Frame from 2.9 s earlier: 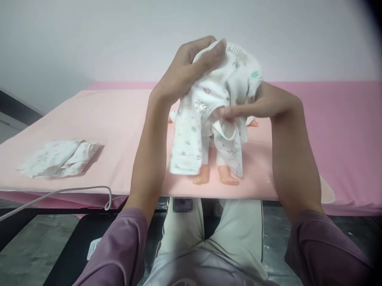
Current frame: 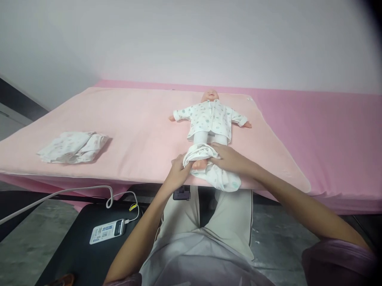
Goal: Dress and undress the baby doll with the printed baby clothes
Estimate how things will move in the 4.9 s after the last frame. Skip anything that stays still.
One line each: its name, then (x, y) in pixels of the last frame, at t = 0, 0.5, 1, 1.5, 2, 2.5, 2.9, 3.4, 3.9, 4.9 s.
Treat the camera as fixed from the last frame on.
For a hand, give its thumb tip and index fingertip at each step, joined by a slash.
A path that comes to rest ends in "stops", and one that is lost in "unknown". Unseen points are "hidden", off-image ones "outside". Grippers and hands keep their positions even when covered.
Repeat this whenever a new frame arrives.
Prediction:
white printed baby pants: (212, 167) (215, 155) (214, 153) (216, 154) (218, 149) (218, 148) (218, 150) (217, 150) (218, 150) (226, 170)
left hand: (194, 158)/(195, 162) (209, 149)/(205, 143) (216, 143)/(220, 140) (213, 154)/(217, 151) (211, 153)/(215, 150) (212, 149)/(220, 147) (215, 146)/(221, 145) (212, 152)/(222, 146) (215, 153)/(225, 147) (219, 169)/(222, 162)
right hand: (207, 157)/(203, 156) (217, 147)/(222, 148) (225, 150)/(217, 146) (224, 146)/(216, 147) (226, 139)/(217, 144) (226, 143)/(221, 149) (228, 147)/(218, 148) (229, 151)/(214, 148) (237, 160)/(228, 160) (232, 173)/(230, 167)

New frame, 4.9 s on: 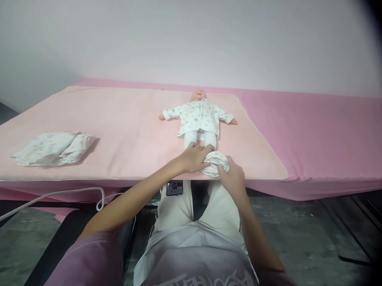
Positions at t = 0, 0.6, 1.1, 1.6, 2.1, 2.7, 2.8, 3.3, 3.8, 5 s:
white printed baby pants: (215, 164) (208, 151) (201, 148) (199, 149) (198, 148) (198, 146) (198, 146) (197, 148) (197, 148) (197, 132)
white printed baby shirt: (199, 116) (199, 116) (199, 116) (199, 116) (199, 116) (199, 116) (199, 116) (196, 113) (193, 113) (197, 105)
left hand: (209, 163)/(211, 156) (203, 155)/(203, 145) (200, 143)/(197, 140) (187, 131)/(190, 135) (188, 131)/(191, 137) (189, 124)/(184, 129) (188, 126)/(182, 132) (190, 131)/(186, 119) (181, 127)/(176, 123) (190, 107)/(184, 113)
right hand: (220, 166)/(219, 161) (215, 154)/(216, 150) (206, 139)/(210, 137) (213, 132)/(214, 137) (211, 130)/(209, 135) (209, 122)/(213, 127) (210, 125)/(212, 130) (207, 126)/(204, 119) (198, 122)/(196, 122) (208, 104)/(212, 111)

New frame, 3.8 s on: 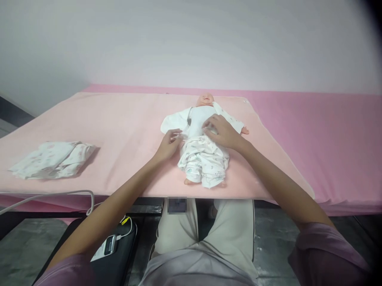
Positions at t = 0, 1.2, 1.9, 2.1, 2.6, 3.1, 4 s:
white printed baby pants: (204, 160) (203, 141) (202, 144) (203, 145) (203, 143) (201, 137) (203, 144)
white printed baby shirt: (200, 118) (204, 110) stops
left hand: (186, 135)/(181, 130) (197, 113)/(189, 120) (201, 110)/(195, 116) (196, 110)/(190, 119) (201, 108)/(196, 112) (185, 135)/(185, 131) (178, 186)/(177, 179)
right hand: (205, 130)/(203, 130) (217, 109)/(221, 117) (208, 111)/(214, 116) (215, 111)/(220, 122) (213, 105)/(217, 111) (207, 144)/(206, 143) (205, 181)/(204, 178)

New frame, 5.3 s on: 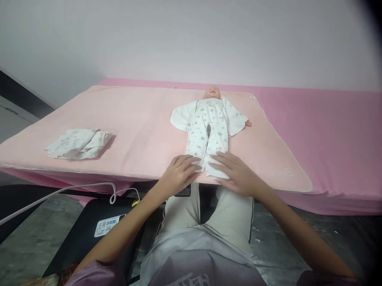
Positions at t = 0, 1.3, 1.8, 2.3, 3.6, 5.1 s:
white printed baby pants: (208, 135) (207, 139) (206, 140) (204, 150) stops
left hand: (197, 173)/(201, 169) (176, 162)/(179, 158) (205, 102)/(201, 104) unknown
right hand: (218, 179)/(210, 165) (223, 156)/(221, 151) (216, 103)/(220, 103) (237, 126)/(246, 126) (230, 109)/(233, 120) (212, 125)/(209, 124)

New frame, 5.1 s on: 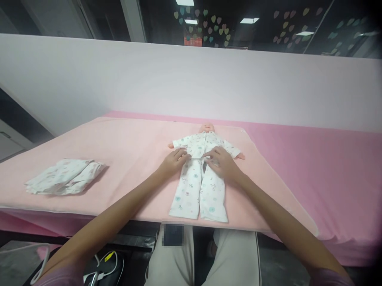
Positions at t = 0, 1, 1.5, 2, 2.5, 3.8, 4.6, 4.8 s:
left hand: (188, 158)/(190, 158) (184, 165)/(183, 160) (195, 146)/(195, 146) (206, 149)/(199, 149) (208, 147)/(201, 147) (207, 147)/(200, 149) (208, 146)/(203, 148) (209, 146)/(203, 149)
right hand: (208, 159)/(206, 159) (221, 174)/(232, 175) (220, 151)/(223, 153) (205, 142)/(213, 146) (209, 144)/(210, 145) (204, 148)/(209, 145) stops

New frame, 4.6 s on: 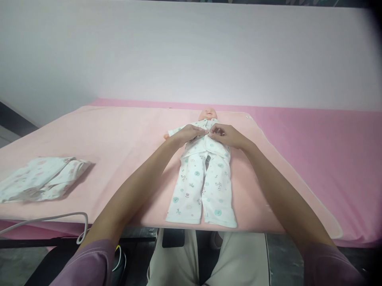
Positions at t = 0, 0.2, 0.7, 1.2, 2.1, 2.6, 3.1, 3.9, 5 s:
left hand: (210, 135)/(204, 139) (211, 136)/(204, 139) (210, 137)/(204, 139) (209, 137)/(202, 139) (208, 127)/(198, 128) (207, 129)/(198, 126) unknown
right hand: (209, 137)/(212, 137) (206, 139)/(212, 138) (203, 138)/(212, 138) (209, 135)/(212, 139) (214, 128)/(212, 126) (214, 126)/(209, 126) (215, 130)/(216, 126) (211, 127)/(215, 124) (211, 126)/(216, 123)

